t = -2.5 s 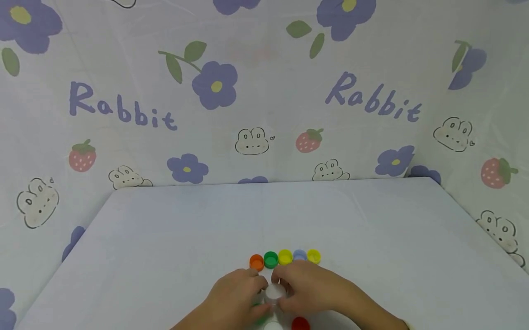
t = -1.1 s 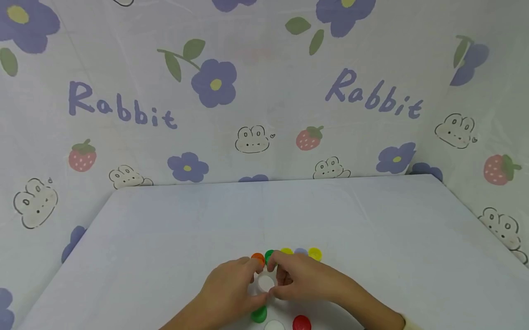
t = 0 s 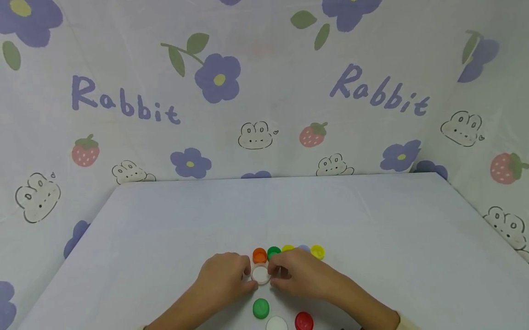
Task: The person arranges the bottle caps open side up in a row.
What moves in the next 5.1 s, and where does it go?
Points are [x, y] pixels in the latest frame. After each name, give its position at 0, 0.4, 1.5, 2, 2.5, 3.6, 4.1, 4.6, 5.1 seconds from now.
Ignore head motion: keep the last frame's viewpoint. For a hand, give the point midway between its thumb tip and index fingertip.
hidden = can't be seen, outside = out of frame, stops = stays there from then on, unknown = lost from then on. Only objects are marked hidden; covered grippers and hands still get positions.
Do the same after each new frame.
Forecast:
white bottle cap: [277, 324] [277, 324] [276, 321] [277, 321] [279, 319] [276, 275] [279, 279] [277, 275] [277, 273]
right hand: [275, 270] [281, 279] [285, 310] [284, 310] [287, 310] [282, 269] [284, 271] [283, 267] [285, 265]

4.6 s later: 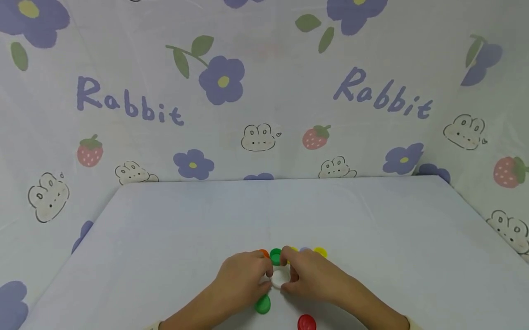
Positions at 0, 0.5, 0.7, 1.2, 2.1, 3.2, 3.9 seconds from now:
green bottle cap: [263, 304] [263, 304] [263, 304] [263, 304] [268, 301] [269, 289] [284, 277]
left hand: [273, 271] [273, 270] [273, 270] [269, 282] [273, 293] [274, 283] [288, 270]
right hand: [285, 269] [288, 266] [288, 267] [303, 274] [286, 295] [277, 283] [292, 273]

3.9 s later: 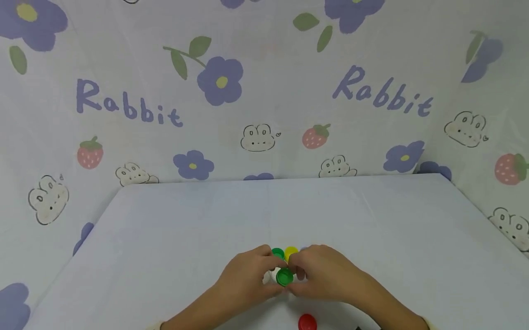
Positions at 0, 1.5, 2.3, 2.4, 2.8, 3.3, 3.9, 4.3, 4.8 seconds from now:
green bottle cap: [284, 277] [296, 272] stops
red bottle cap: [308, 323] [308, 323] [308, 323] [308, 323] [304, 321] [303, 318] [298, 305] [297, 297] hidden
right hand: [292, 273] [312, 267] [331, 319] [328, 321] [313, 314] [307, 312] [301, 295] [299, 284] unknown

